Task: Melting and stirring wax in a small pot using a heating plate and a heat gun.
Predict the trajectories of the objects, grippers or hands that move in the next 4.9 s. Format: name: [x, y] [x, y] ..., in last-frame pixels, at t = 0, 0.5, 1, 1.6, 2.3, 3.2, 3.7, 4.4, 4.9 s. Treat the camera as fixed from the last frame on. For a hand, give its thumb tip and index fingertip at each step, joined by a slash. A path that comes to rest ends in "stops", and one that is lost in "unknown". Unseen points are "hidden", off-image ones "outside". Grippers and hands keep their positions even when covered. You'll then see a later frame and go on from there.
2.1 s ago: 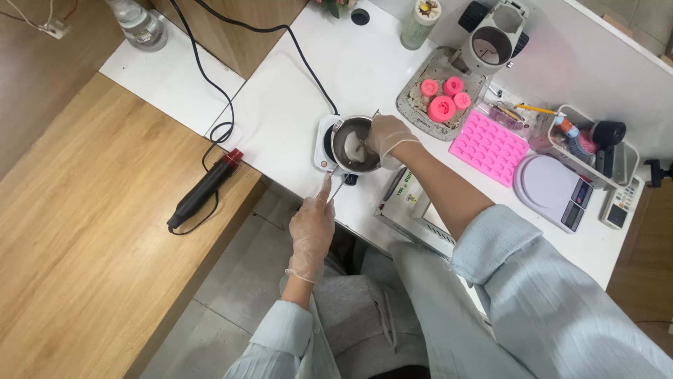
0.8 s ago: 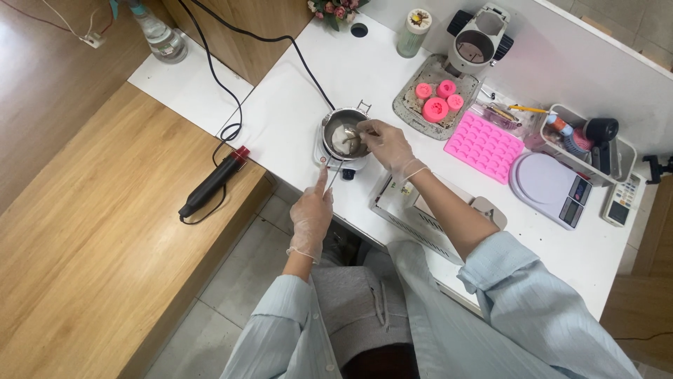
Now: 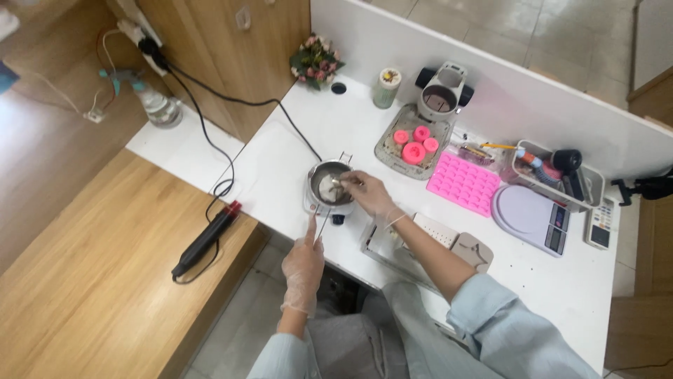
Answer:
left hand: [320, 243]/[310, 216] [322, 244]/[310, 218] [322, 235]/[299, 207] [322, 234]/[306, 206] [329, 229]/[311, 213] [333, 223]/[315, 229] [332, 229]/[313, 235] stops
right hand: [344, 183]/[344, 179] [341, 190]/[339, 187] [346, 188]/[347, 188] [350, 190]/[350, 190] [336, 206]/[343, 203] [337, 209]/[336, 211] [341, 191]/[343, 193] stops

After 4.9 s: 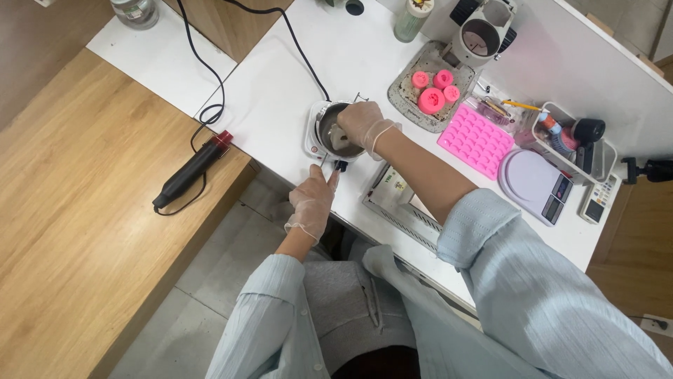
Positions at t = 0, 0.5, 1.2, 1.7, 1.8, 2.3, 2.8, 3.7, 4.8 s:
small gold stirring spoon: [344, 136] [340, 134] [345, 134] [344, 137] [345, 135] [338, 129] [340, 126] [347, 143] [362, 132]
left hand: [336, 174]/[314, 181] [338, 173]/[317, 180] [338, 173]/[317, 178] [337, 170]/[316, 176] [337, 170]/[316, 176] [338, 171]/[316, 178] [336, 172]/[323, 182] [330, 190]/[316, 157] [332, 187]/[317, 154]
right hand: [351, 135]/[352, 132] [347, 132]/[349, 129] [352, 134]/[356, 129] [354, 132]/[357, 129] [353, 129]/[353, 129] [349, 129]/[350, 127] [340, 127]/[354, 127] [358, 151]/[356, 158] [380, 131]/[375, 134]

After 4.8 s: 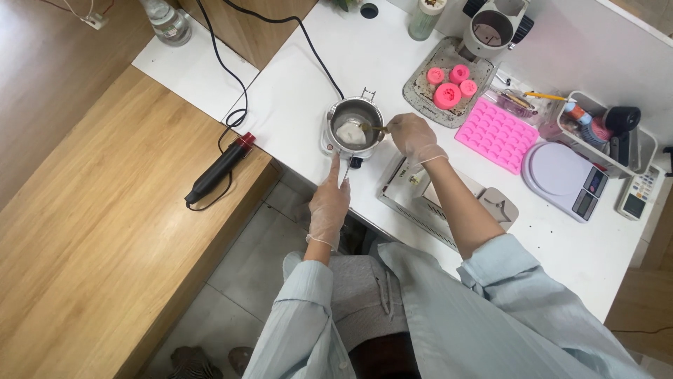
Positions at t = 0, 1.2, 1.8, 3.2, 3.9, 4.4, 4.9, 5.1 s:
small gold stirring spoon: [375, 128] [375, 130] [378, 129] [350, 133] [352, 130] [361, 119] [359, 126] [359, 126]
right hand: [393, 125]/[388, 130] [392, 128]/[388, 133] [398, 128]/[394, 134] [362, 136]/[362, 140] [364, 130]/[367, 134] [372, 118]/[377, 121] [366, 122]/[376, 120] [367, 125]/[382, 123]

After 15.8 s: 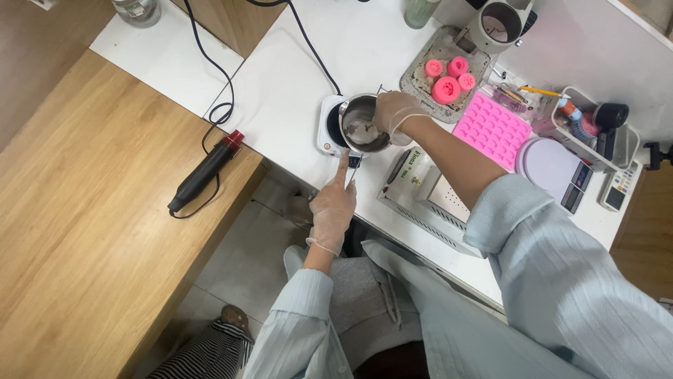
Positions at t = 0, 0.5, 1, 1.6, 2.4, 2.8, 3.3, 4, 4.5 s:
small gold stirring spoon: [371, 125] [383, 138] [384, 143] [380, 127] [379, 122] [378, 117] [379, 118] [378, 132] [377, 141]
right hand: [377, 125]/[386, 116] [385, 142]/[396, 146] [395, 148]/[397, 156] [388, 127]/[397, 128] [388, 124]/[394, 130] [387, 117]/[393, 124] [384, 118]/[400, 115] [382, 133]/[401, 137] [377, 140]/[391, 137]

